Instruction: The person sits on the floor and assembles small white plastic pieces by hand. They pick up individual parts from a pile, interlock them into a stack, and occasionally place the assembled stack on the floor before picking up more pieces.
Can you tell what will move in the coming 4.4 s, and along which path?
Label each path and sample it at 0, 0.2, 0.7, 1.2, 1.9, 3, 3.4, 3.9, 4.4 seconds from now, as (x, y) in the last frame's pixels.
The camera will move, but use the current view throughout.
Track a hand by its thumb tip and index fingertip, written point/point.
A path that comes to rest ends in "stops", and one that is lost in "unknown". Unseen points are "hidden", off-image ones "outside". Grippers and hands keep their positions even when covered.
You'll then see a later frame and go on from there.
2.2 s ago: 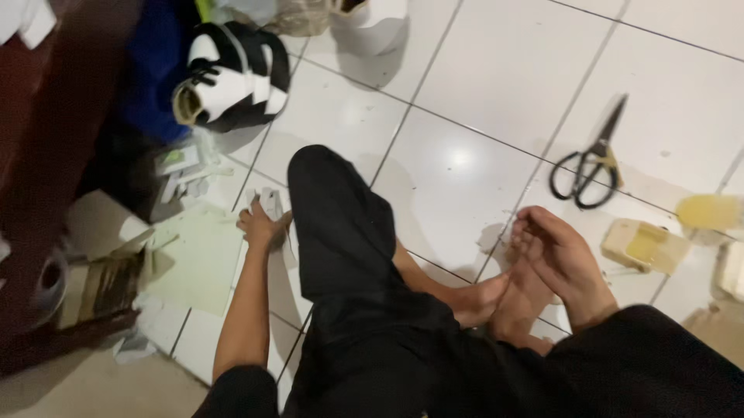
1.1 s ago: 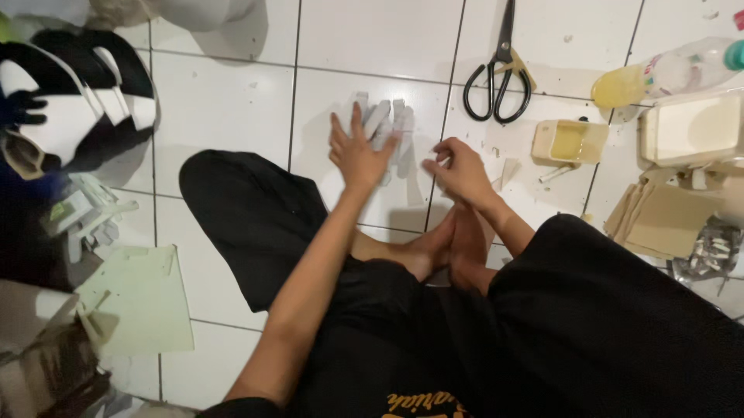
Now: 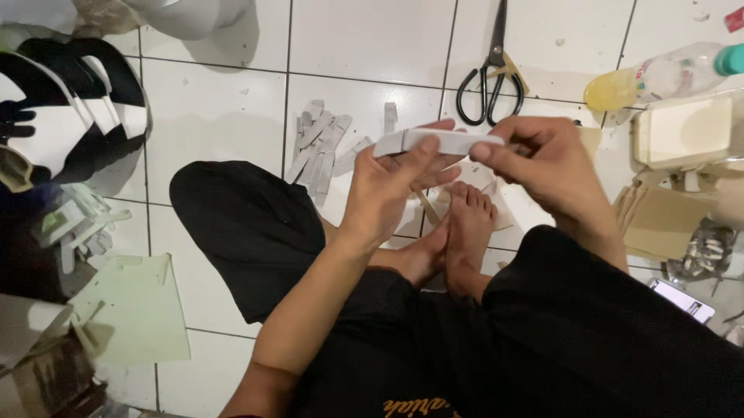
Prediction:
white strip with buckle: (436, 143) (441, 132) (435, 128) (435, 132) (450, 139) (449, 177) (497, 139) (447, 140) (465, 149)
white strip with buckle: (391, 116) (391, 116) (391, 116) (391, 116) (391, 116) (389, 117) (409, 133) (443, 144) (465, 154)
left hand: (435, 143)/(446, 130) (413, 130)/(438, 118) (399, 125)/(425, 116) (418, 142)/(431, 107) (430, 152)/(447, 142) (399, 121)/(375, 101) (403, 121)/(413, 114) (409, 135)/(451, 120) (457, 165)/(442, 148)
right hand: (473, 153)/(481, 157) (507, 136)/(502, 142) (523, 125)/(508, 134) (513, 137)/(504, 154) (511, 143)/(511, 150) (464, 192)/(464, 185) (505, 153)/(503, 147) (465, 148)/(474, 133) (494, 163)/(506, 159)

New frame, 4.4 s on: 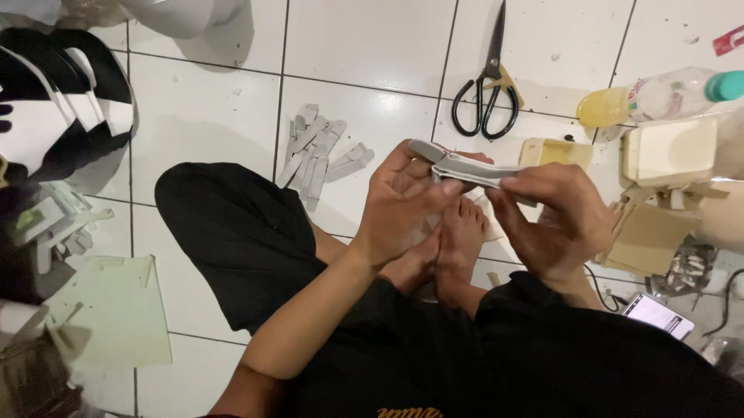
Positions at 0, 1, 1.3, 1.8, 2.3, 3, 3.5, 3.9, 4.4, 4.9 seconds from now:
white strip with buckle: (467, 170) (471, 162) (437, 196) (460, 170) (459, 193) (448, 185) (443, 185) (439, 183) (466, 217) (460, 221)
white strip with buckle: (467, 175) (488, 154) (450, 166) (462, 166) (458, 187) (455, 177) (453, 177) (450, 177) (468, 213) (461, 217)
left hand: (458, 185)/(443, 167) (431, 153)/(444, 148) (424, 147)/(436, 156) (450, 192)/(447, 150) (439, 190)/(436, 181) (420, 179)/(408, 171) (412, 185)/(397, 174) (413, 177)/(402, 167) (437, 233)/(435, 206) (422, 228)/(420, 214)
right hand: (495, 185)/(509, 182) (477, 172)/(498, 175) (461, 203)/(478, 193) (480, 183)/(502, 180) (485, 207)/(505, 197) (491, 222)/(543, 158) (491, 194)/(508, 180) (486, 194)/(495, 188) (496, 223)/(506, 197) (489, 232)/(504, 211)

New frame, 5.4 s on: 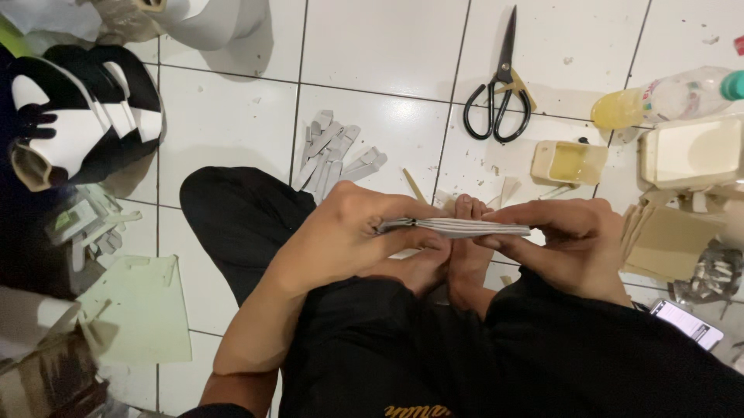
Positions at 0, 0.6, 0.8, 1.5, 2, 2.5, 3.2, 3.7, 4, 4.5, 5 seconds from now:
white strip with buckle: (453, 229) (460, 219) (464, 212) (417, 197) (411, 209) (378, 226) (397, 203) (417, 184) (430, 181) (432, 189) (440, 190)
white strip with buckle: (453, 223) (457, 214) (460, 208) (418, 195) (415, 187) (432, 76) stops
white strip with buckle: hidden hidden hidden hidden (355, 162) (355, 162) (414, 194) (468, 153) (585, 131) (445, 187) (446, 189)
left hand: (435, 243)/(446, 226) (439, 229)/(440, 212) (444, 232)/(443, 214) (396, 195)/(400, 194) (388, 207)/(393, 202) (382, 219)/(382, 221) (373, 182)/(380, 182) (395, 169)/(412, 171) (384, 156)/(399, 159) (415, 174)/(442, 179) (393, 159)/(431, 173)
right hand: (480, 236)/(489, 224) (506, 224)/(522, 201) (515, 207)/(529, 188) (433, 210)/(427, 190) (425, 189)/(430, 180) (391, 135)/(396, 116) (422, 183)/(420, 182) (462, 142)/(443, 102) (588, 98)/(582, 59) (436, 185)/(435, 174) (429, 192)/(427, 178)

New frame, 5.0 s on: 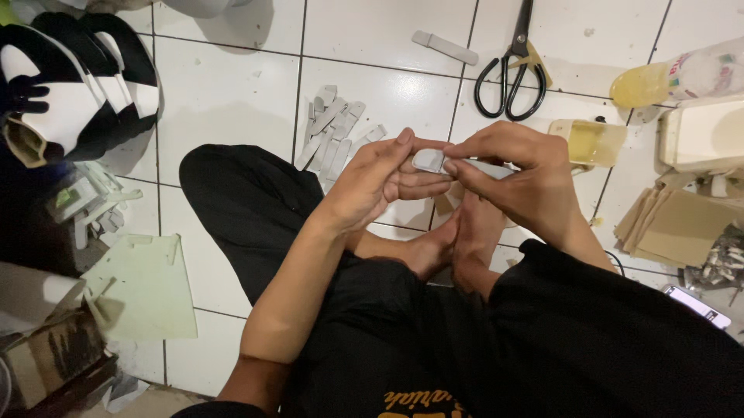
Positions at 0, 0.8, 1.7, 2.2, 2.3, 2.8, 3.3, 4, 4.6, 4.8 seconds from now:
white strip with buckle: (456, 166) (466, 164) (462, 173) (467, 184) (471, 185) (478, 193) (442, 190) (410, 155) (402, 218) (387, 208)
white strip with buckle: (463, 165) (471, 176) (459, 182) (465, 190) (470, 191) (478, 201) (441, 190) (435, 129) (440, 50) (440, 50)
left hand: (407, 133)/(445, 148) (431, 175)/(447, 158) (438, 188)/(436, 167) (433, 194)/(443, 171) (428, 192)/(442, 174) (433, 210)/(437, 188) (426, 193)/(423, 185) (397, 146)/(399, 139) (396, 201)/(400, 203) (386, 192)/(387, 188)
right hand: (444, 168)/(443, 152) (498, 178)/(501, 163) (509, 187)/(542, 184) (517, 199)/(540, 176) (515, 195)/(544, 176) (537, 198)/(557, 183) (464, 213)/(467, 176) (442, 139)/(444, 116) (400, 99)/(408, 77) (376, 141)/(372, 127)

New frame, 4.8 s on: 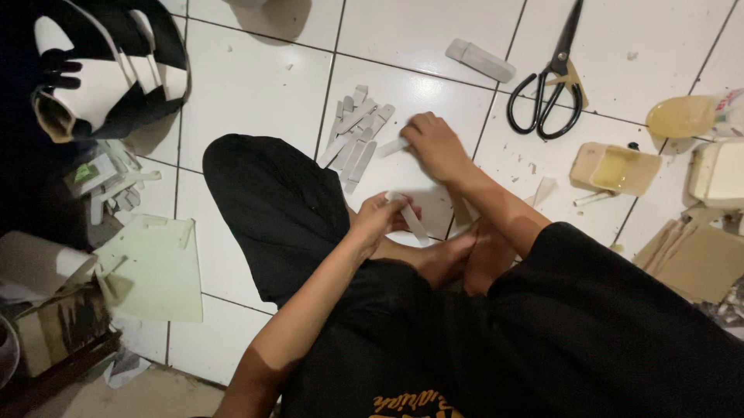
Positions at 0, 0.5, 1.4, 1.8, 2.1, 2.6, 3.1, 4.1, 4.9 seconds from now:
white strip with buckle: (409, 217) (430, 144) (490, 176) (488, 183) (498, 195) (498, 185) (495, 183) (511, 203) (500, 220)
white strip with buckle: (395, 145) (514, 154) (496, 182) (492, 188) (502, 203) (503, 194) (498, 192) (515, 212) (504, 231)
left hand: (410, 201)/(411, 197) (410, 128)/(421, 123) (481, 195)/(486, 164) (463, 169)/(472, 166) (465, 182)/(479, 182) (455, 179)/(469, 178) (442, 178)/(457, 176) (460, 213)/(463, 177) (472, 236)/(479, 214)
right hand: (405, 149)/(403, 135) (507, 126)/(492, 107) (486, 186)/(495, 160) (495, 203)/(509, 189) (506, 207)/(522, 195) (536, 200)/(560, 186) (545, 202)/(567, 198) (571, 211)/(585, 201) (552, 231)/(566, 218)

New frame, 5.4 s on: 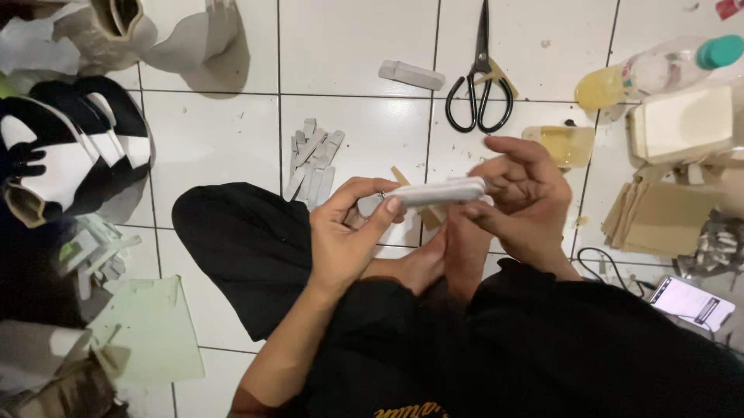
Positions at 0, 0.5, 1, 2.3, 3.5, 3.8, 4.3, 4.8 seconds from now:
white strip with buckle: (423, 190) (420, 189) (391, 205) (373, 245) (379, 198) (408, 191) (405, 194) (400, 201)
white strip with buckle: (423, 196) (423, 190) (389, 205) (322, 85) (303, 87) stops
white strip with buckle: hidden hidden hidden (319, 190) (370, 192) (405, 188) (408, 202) (403, 210)
left hand: (396, 200)/(394, 185) (395, 195)/(392, 179) (377, 218)/(375, 197) (363, 241)/(363, 230) (381, 183)/(388, 174) (378, 204)/(396, 173) (396, 227)/(393, 188) (381, 221)/(373, 213)
right hand: (460, 209)/(493, 143) (453, 189)/(465, 155) (411, 214)/(407, 190) (340, 90)/(338, 73) (377, 197)/(375, 175) (425, 191)/(431, 170) (424, 204)/(433, 184) (437, 207)/(453, 188)

